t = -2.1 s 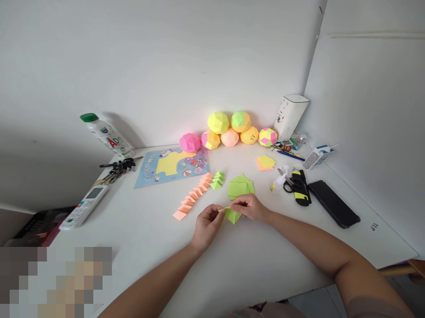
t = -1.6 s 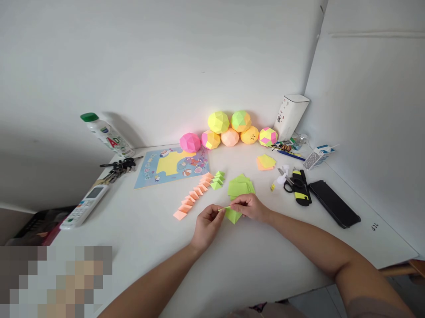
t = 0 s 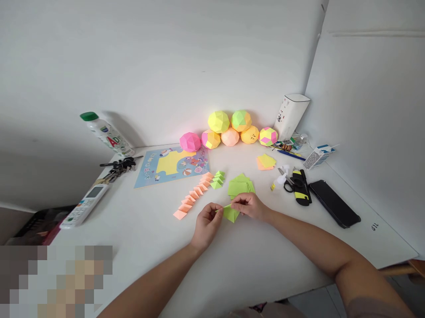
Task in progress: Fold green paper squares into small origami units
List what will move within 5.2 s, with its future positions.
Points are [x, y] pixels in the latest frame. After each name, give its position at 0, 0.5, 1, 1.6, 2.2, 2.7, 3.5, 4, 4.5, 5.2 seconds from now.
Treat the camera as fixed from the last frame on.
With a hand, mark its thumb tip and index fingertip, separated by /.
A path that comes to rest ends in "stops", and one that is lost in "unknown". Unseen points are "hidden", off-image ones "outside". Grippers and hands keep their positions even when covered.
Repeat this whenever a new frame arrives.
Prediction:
left hand: [224, 208]/[222, 212] [224, 211]/[221, 216] [225, 211]/[223, 213] [228, 216]/[225, 220] [227, 214]/[224, 217] [224, 212]/[222, 217] [222, 206]/[218, 203] [223, 207]/[218, 203] [224, 208]/[219, 204] [226, 212]/[226, 207]

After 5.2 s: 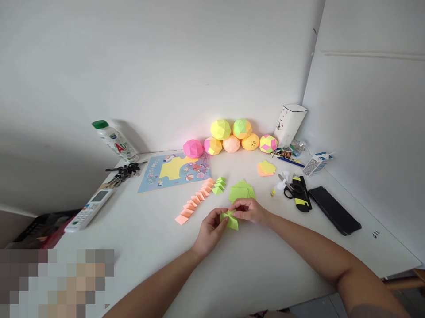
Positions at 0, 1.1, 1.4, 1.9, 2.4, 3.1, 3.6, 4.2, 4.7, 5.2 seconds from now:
left hand: [227, 217]/[227, 212] [228, 218]/[227, 212] [227, 218]/[226, 212] [228, 218]/[226, 213] [228, 217]/[231, 216] [228, 217]/[231, 217] [228, 217]/[228, 221] stops
right hand: [233, 215]/[230, 212] [232, 216]/[229, 213] [232, 216]/[229, 213] [231, 217]/[229, 216] [231, 218]/[228, 217] [230, 217]/[231, 217] [231, 218]/[233, 220] [232, 219]/[234, 221] [236, 212]/[240, 215] [232, 217]/[236, 218]

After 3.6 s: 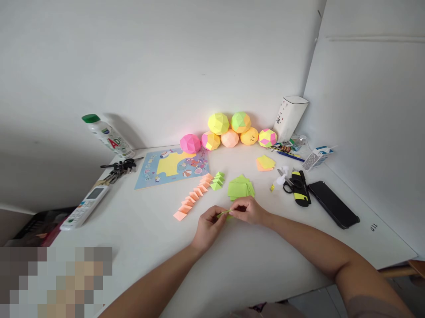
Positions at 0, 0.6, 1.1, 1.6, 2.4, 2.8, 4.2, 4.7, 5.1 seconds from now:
left hand: [227, 213]/[227, 216] [227, 213]/[227, 217] [226, 212]/[227, 219] [228, 213]/[226, 218] [225, 211]/[226, 216] [224, 210]/[219, 201] [228, 214]/[226, 209] stops
right hand: [230, 213]/[232, 215] [231, 214]/[233, 217] [235, 208]/[239, 211] [231, 213]/[235, 214] [231, 208]/[238, 211] [231, 208]/[229, 204] [230, 212]/[227, 210] stops

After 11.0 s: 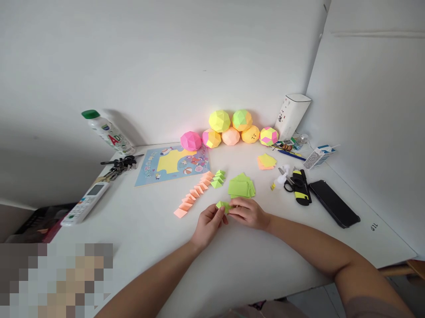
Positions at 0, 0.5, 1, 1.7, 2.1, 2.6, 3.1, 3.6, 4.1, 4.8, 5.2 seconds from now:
left hand: [224, 207]/[223, 217] [225, 206]/[223, 218] [224, 206]/[226, 219] [225, 207]/[223, 207] [223, 204]/[225, 215] [224, 206]/[223, 213] [227, 208]/[225, 216] [227, 209]/[227, 217] [228, 210]/[228, 218] [227, 211]/[228, 206] [228, 211]/[228, 204]

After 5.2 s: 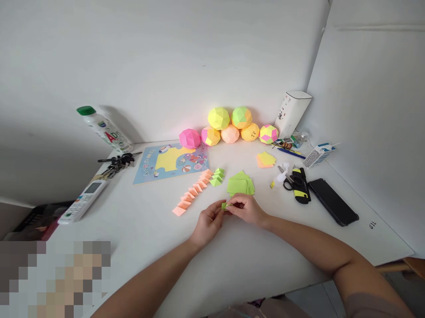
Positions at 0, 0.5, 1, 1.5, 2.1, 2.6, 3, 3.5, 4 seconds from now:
left hand: [227, 209]/[227, 202] [226, 209]/[227, 202] [224, 210]/[224, 199] [225, 210]/[225, 200] [228, 211]/[226, 217] [227, 208]/[224, 218] [227, 210]/[227, 216] [226, 208]/[226, 217] [222, 205]/[226, 210]

